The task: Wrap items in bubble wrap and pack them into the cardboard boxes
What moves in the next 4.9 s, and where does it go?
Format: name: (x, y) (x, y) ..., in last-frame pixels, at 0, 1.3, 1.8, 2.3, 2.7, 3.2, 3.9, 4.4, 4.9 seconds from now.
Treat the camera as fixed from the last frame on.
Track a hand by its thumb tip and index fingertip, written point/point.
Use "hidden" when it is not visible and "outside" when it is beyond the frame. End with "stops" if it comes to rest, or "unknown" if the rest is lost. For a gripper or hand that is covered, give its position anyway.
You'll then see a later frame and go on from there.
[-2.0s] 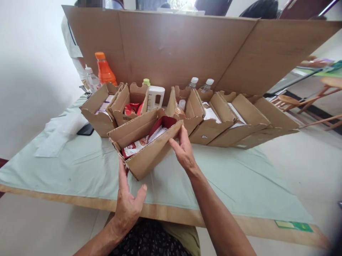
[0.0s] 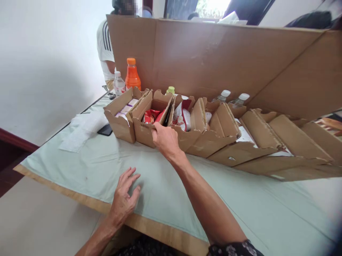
cardboard box with red snack bags: (152, 119) (231, 168) (224, 165) stops
bubble wrap sheet: hidden (96, 126) (91, 120) (135, 177) (207, 224) (187, 223) (174, 208) (183, 207) (185, 199)
left hand: (136, 184)/(140, 176) (170, 183)/(172, 163) (96, 127)/(90, 121) (121, 177)/(118, 175) (176, 213)/(167, 213) (157, 202)/(151, 182) (137, 190)/(133, 175) (139, 186)/(131, 169) (168, 207)/(171, 190)
right hand: (152, 132)/(150, 128) (239, 203)/(240, 195) unknown

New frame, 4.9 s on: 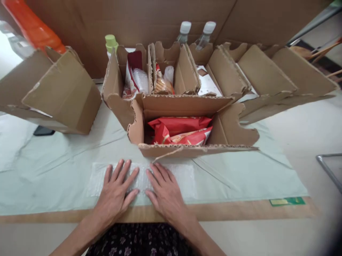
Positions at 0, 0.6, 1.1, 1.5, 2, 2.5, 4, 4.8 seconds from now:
bubble wrap sheet: (142, 181) (145, 175) (132, 205) (106, 198) (85, 188) (91, 182) (87, 203) (87, 238)
left hand: (139, 187)/(140, 169) (122, 180)/(120, 160) (88, 180)/(89, 179) (108, 141)/(107, 128) (105, 196)/(102, 174) (108, 194)/(98, 175) (106, 192)/(109, 180) (110, 211)/(109, 173)
right hand: (147, 187)/(144, 171) (191, 171)/(189, 162) (183, 186)/(184, 184) (145, 214)/(139, 192) (126, 190)/(126, 171) (134, 190)/(122, 189) (124, 196)/(122, 180) (130, 219)/(131, 193)

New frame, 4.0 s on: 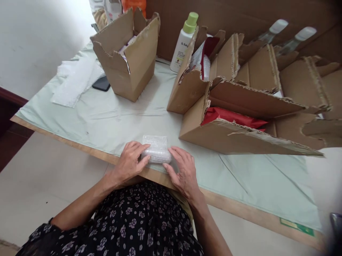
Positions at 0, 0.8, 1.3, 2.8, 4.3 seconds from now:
cardboard box with red snack bags: (240, 122) (240, 122) (243, 128) (214, 145) (163, 73)
bubble wrap sheet: (156, 151) (169, 166) (297, 111) (182, 138) (166, 88)
left hand: (148, 154)/(151, 146) (165, 166)/(158, 139) (212, 132)/(225, 129) (189, 163)/(183, 150) (170, 130)/(158, 102)
right hand: (165, 162)/(166, 150) (177, 178)/(177, 161) (326, 119)/(304, 119) (245, 196)/(240, 183) (160, 132)/(166, 119)

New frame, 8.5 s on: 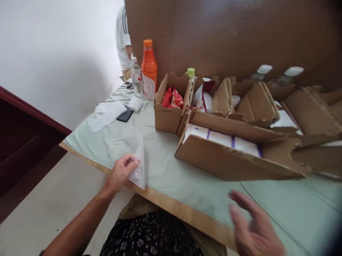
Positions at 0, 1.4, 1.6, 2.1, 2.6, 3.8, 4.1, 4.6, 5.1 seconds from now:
bubble wrap sheet: (136, 160) (199, 190) (201, 190) (199, 192) (200, 205) (196, 199) (194, 196) (190, 194) (199, 200)
left hand: (141, 160)/(138, 162) (164, 172)/(167, 163) (163, 171)/(164, 169) (161, 175)/(161, 176) (154, 196)/(160, 180) (161, 176)/(159, 161) (178, 198)/(183, 182) (186, 204)/(193, 189) (170, 181)/(164, 173)
right hand: (224, 205)/(229, 187) (244, 199)/(235, 194) (249, 202)/(241, 197) (238, 207)/(239, 196) (244, 253)/(233, 250) (240, 207)/(248, 196) (192, 204)/(189, 186) (203, 212)/(200, 196) (238, 218)/(245, 212)

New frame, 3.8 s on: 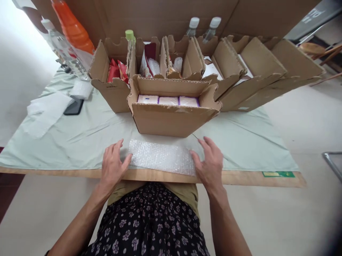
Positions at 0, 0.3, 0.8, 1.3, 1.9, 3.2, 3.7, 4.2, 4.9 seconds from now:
cardboard box with white and purple packs: (171, 107) (171, 107) (171, 107) (171, 107) (171, 107) (171, 107) (171, 107) (171, 107) (222, 141)
bubble wrap sheet: (162, 157) (162, 156) (159, 156) (167, 158) (169, 164) (172, 96) (175, 96) (179, 96) (219, 136)
left hand: (129, 151)/(124, 139) (150, 163)/(152, 149) (157, 165)/(160, 151) (140, 153)/(134, 148) (142, 157)/(140, 144) (137, 100)/(131, 105) unknown
right hand: (193, 149)/(197, 139) (161, 163)/(156, 150) (170, 164)/(167, 154) (194, 158)/(200, 151) (197, 165)/(199, 156) (193, 94)/(204, 97) unknown

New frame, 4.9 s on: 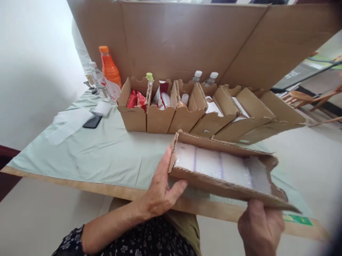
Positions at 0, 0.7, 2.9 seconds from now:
cardboard box with white and purple packs: (222, 171) (127, 152) (115, 107)
bubble wrap sheet: (219, 166) (126, 150) hidden
left hand: (180, 183)/(167, 150) (114, 178)/(95, 161) (130, 156)/(124, 150)
right hand: (250, 191)/(260, 169) (154, 155)/(157, 137) (220, 194)/(214, 196)

